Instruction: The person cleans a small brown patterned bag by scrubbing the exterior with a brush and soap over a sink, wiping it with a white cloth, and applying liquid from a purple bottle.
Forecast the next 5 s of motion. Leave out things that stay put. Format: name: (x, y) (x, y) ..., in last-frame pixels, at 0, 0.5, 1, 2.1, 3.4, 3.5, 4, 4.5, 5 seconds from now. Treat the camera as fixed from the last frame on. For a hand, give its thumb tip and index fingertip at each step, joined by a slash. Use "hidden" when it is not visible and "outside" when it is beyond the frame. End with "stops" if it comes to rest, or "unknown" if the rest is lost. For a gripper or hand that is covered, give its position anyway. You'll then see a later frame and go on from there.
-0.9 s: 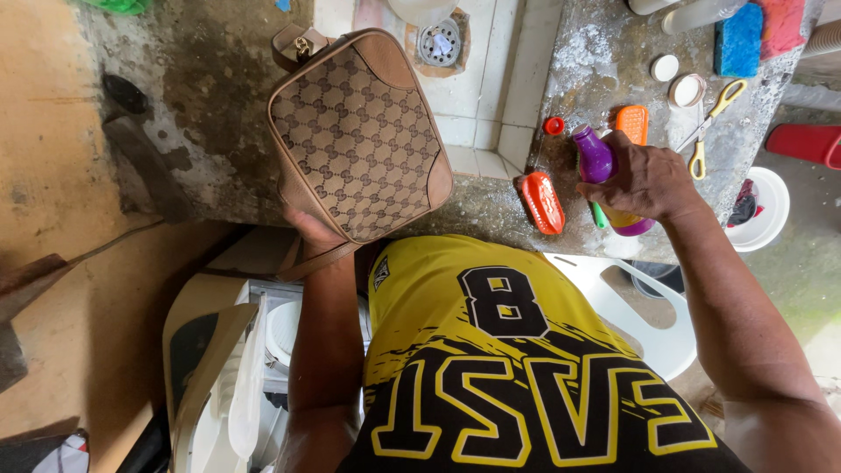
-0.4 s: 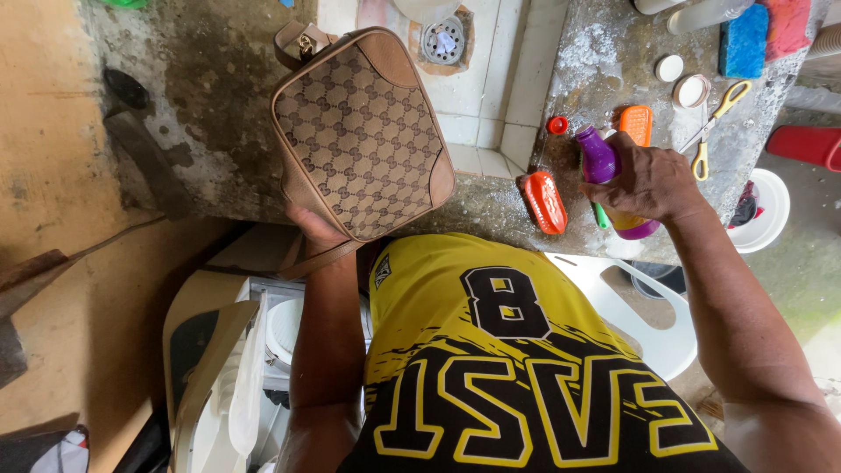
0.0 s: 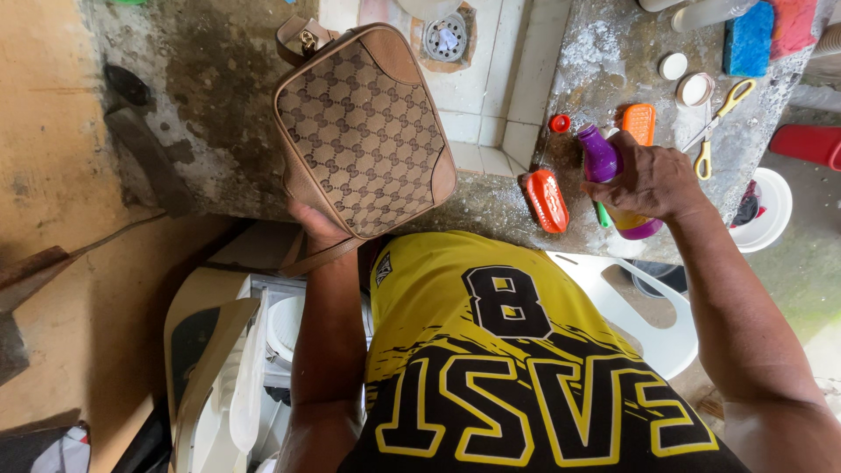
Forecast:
small brown patterned bag: (364, 130) (363, 130) (363, 129) (351, 125) (368, 95) (373, 94) (377, 94) (373, 106) (383, 99)
purple bottle: (616, 181) (617, 182) (618, 182) (622, 174) (722, 235) (729, 239) (711, 249) stops
left hand: (287, 170)/(317, 131) (287, 171)/(316, 131) (286, 173)/(319, 131) (281, 176)/(315, 121) (295, 127)/(330, 86) (298, 127)/(331, 83) (300, 123)/(338, 81) (293, 139)/(329, 92) (309, 132)/(346, 97)
right hand: (583, 193)/(615, 145) (583, 193)/(615, 146) (583, 193)/(615, 148) (600, 189)/(635, 150) (693, 237)/(748, 234) (695, 238)/(751, 235) (613, 234)/(619, 213) (556, 164)/(558, 123) (531, 219)/(503, 178)

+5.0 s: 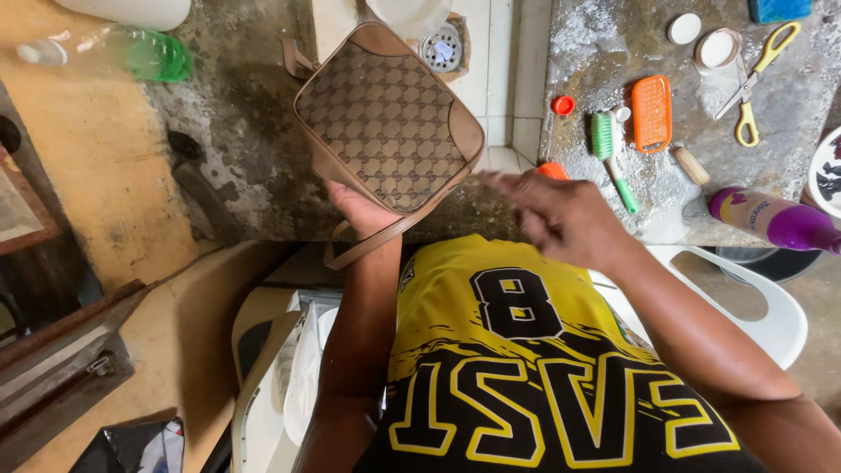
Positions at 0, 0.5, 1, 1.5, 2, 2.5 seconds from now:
right hand: (533, 213)/(493, 178) (465, 237)/(420, 209) (472, 237)/(433, 200) (504, 219)/(486, 195) (585, 144)/(583, 104) (555, 190)/(520, 150)

